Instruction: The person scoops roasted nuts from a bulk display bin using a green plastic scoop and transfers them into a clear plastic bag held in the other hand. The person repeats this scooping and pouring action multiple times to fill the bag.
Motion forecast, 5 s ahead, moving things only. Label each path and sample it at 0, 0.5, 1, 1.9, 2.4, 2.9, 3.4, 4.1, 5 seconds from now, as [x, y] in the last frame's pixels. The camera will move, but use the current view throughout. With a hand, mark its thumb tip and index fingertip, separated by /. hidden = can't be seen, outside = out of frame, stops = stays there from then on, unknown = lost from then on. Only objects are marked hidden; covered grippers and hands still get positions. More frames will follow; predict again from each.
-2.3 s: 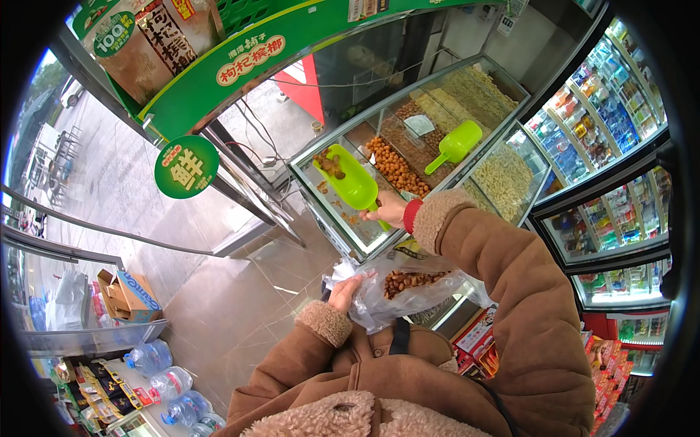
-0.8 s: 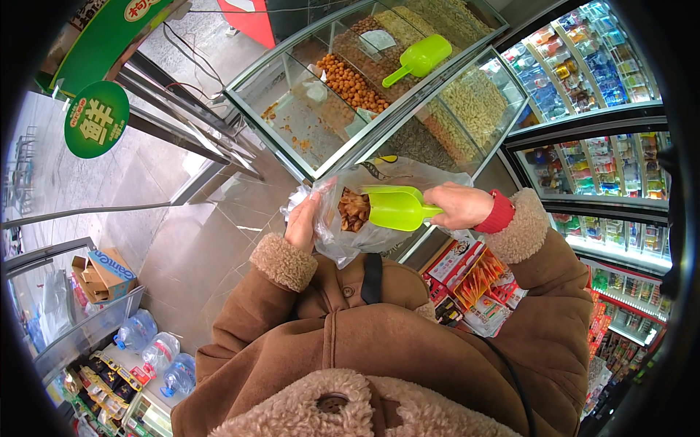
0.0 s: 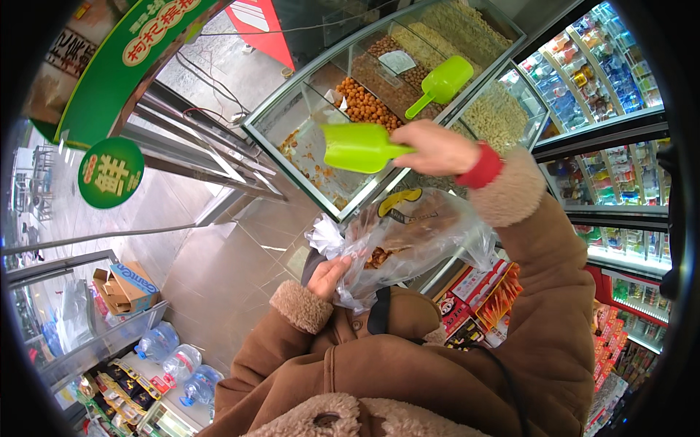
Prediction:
green plastic scoop: [360, 147] [332, 179] [311, 169] [297, 157] [306, 149] [308, 126] [313, 120] [417, 239] [362, 148]
clear plastic bag of nuts: [407, 243] [402, 247] [390, 251] [377, 254] [381, 251] [393, 245] [398, 246] [390, 253] [410, 234]
left hand: [348, 258]/[365, 255] [342, 255]/[359, 255] [339, 254]/[356, 256] [335, 254]/[353, 255] [335, 253]/[354, 252] [336, 248]/[354, 247] [333, 241]/[350, 236] [333, 229]/[350, 216] [361, 273]/[378, 272]
right hand: [400, 165]/[404, 157] [344, 175]/[339, 169] [328, 176]/[325, 173] [314, 176]/[315, 174] [314, 174]/[323, 167] [320, 157]/[325, 147] [340, 160]/[335, 147] [465, 254]/[464, 243] [405, 165]/[409, 154]

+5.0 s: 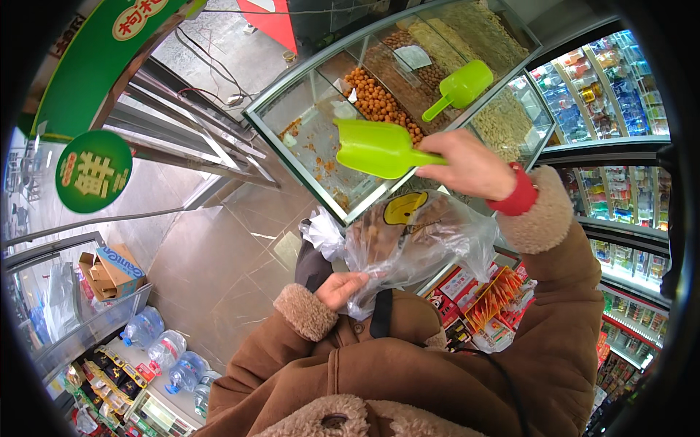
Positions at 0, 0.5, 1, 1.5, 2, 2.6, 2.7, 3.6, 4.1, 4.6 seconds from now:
green plastic scoop: [377, 150] [339, 178] [341, 199] [334, 169] [346, 182] [328, 156] [332, 165] [312, 144] [296, 117] [314, 147]
clear plastic bag of nuts: [416, 240] [406, 251] [404, 255] [407, 249] [401, 246] [406, 249] [406, 248] [402, 255] [392, 256] [401, 251]
left hand: [363, 278]/[380, 277] [356, 272]/[370, 277] [355, 268]/[367, 277] [355, 268]/[367, 275] [353, 263]/[364, 273] stops
right hand: [423, 173]/[426, 161] [355, 169]/[352, 167] [344, 182]/[342, 178] [343, 162]/[343, 162] [346, 157]/[356, 163] [343, 157]/[347, 165] [345, 158]/[350, 165] [340, 150]/[338, 144] [312, 120]/[314, 125] [338, 145]/[337, 145]

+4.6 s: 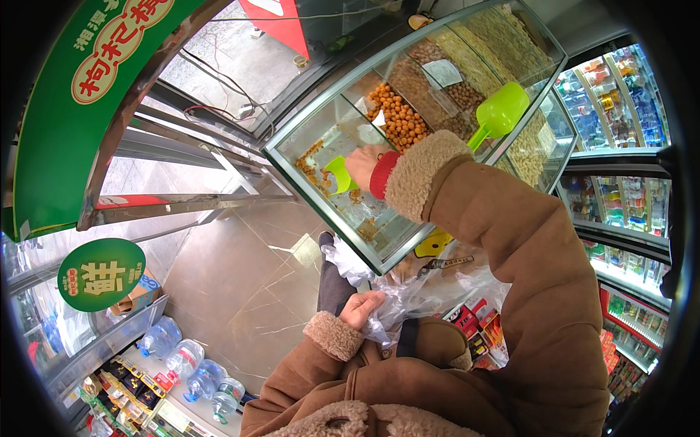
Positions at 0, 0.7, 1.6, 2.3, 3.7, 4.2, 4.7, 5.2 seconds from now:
green plastic scoop: [339, 175] [328, 170] [333, 160] [363, 144] [467, 310] [372, 197] [341, 182] [338, 182]
clear plastic bag of nuts: [430, 284] [419, 291] [426, 285] [434, 286] [429, 298] [438, 286] [422, 289] [422, 290]
left hand: [379, 296]/[389, 301] [377, 296]/[388, 299] [377, 293]/[387, 297] [373, 286]/[387, 280] [381, 288]/[396, 267] [386, 297]/[397, 297] [373, 290]/[385, 292] [373, 288]/[387, 290]
right hand: [365, 173]/[364, 172] [357, 184]/[357, 179] [354, 204]/[355, 190] [403, 200]/[409, 188] [508, 326]/[514, 311] [398, 210]/[404, 204] [354, 195]/[359, 192] [359, 205]/[364, 198]

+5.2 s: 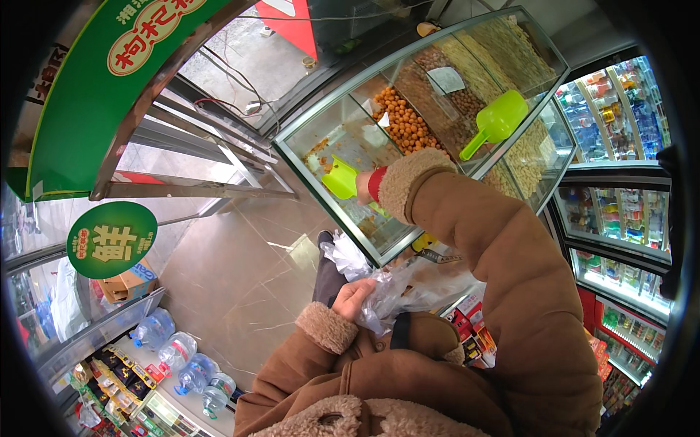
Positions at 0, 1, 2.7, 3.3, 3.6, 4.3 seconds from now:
green plastic scoop: [341, 180] [339, 157] [430, 217] [445, 300] [448, 298] [440, 206]
clear plastic bag of nuts: [418, 286] [406, 289] [433, 287] [429, 290] [427, 289] [442, 277]
left hand: [371, 282]/[384, 286] [363, 284]/[376, 287] [368, 271]/[385, 262] [378, 275]/[394, 261] [375, 272]/[393, 262] [395, 321]/[405, 309]
right hand: [360, 203]/[365, 197] [351, 188]/[353, 186] [474, 264]/[466, 250] [485, 319]/[484, 315] [486, 317]/[488, 314] [479, 245]/[494, 231]

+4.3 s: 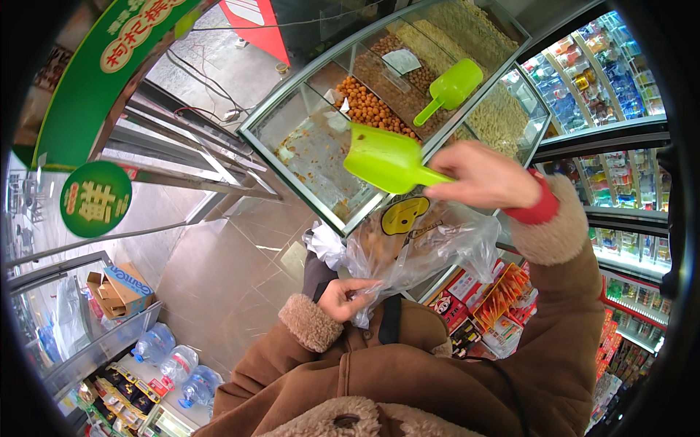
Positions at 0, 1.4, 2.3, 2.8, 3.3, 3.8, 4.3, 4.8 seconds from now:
green plastic scoop: [386, 160] [358, 190] [346, 190] [346, 190] [346, 190] [346, 190] [346, 190] [336, 189]
clear plastic bag of nuts: [416, 246] [408, 257] [408, 247] [404, 249] [449, 255] [512, 227] [481, 181] [505, 170]
left hand: [372, 296]/[381, 283] [355, 277]/[361, 270] [355, 274]/[351, 264] [357, 285]/[341, 266] [423, 264]/[420, 268] [395, 259]/[394, 247] [347, 279]/[350, 276] [316, 280]/[321, 277]
right hand: [437, 197]/[453, 184] [387, 177]/[386, 178] [451, 270]/[479, 233] [444, 268]/[466, 245] [436, 279]/[433, 267] [596, 180]/[583, 174] [513, 187]/[521, 185] [359, 197]/[360, 190]

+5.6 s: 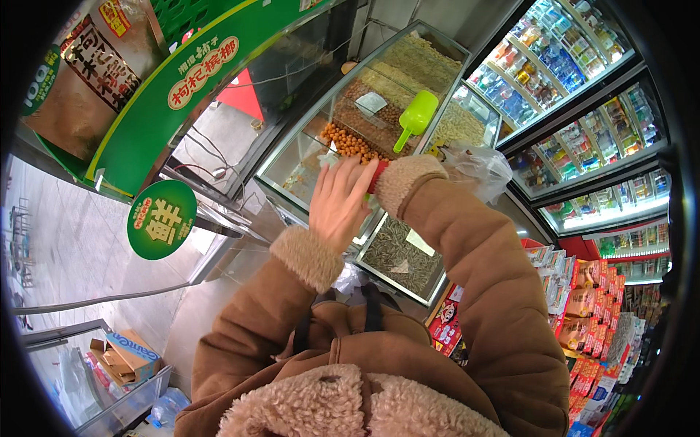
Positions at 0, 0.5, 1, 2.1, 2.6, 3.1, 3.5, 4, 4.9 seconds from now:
green plastic scoop: [348, 210] [344, 202] hidden [339, 197] [339, 202] [324, 202] [328, 207] [322, 223] [283, 263]
white paper tissue: [326, 146] [326, 146] [326, 146] [326, 146] [319, 151] [335, 136] [327, 174] [321, 184] [300, 170]
left hand: [366, 207]/[377, 165] [487, 315]/[503, 294] [386, 218]/[411, 187] [335, 198]/[354, 201] [341, 218]/[353, 232] [324, 225]/[337, 240] [330, 241]/[337, 255] [324, 263]/[330, 271] [290, 299]/[302, 306]
right hand: [342, 205]/[352, 208] [336, 201]/[339, 201] [338, 201]/[339, 197] [361, 222]/[355, 218] [341, 173]/[338, 167] [346, 140]/[350, 135] [328, 193]/[331, 184] [329, 189]/[330, 188] [305, 185]/[304, 183]

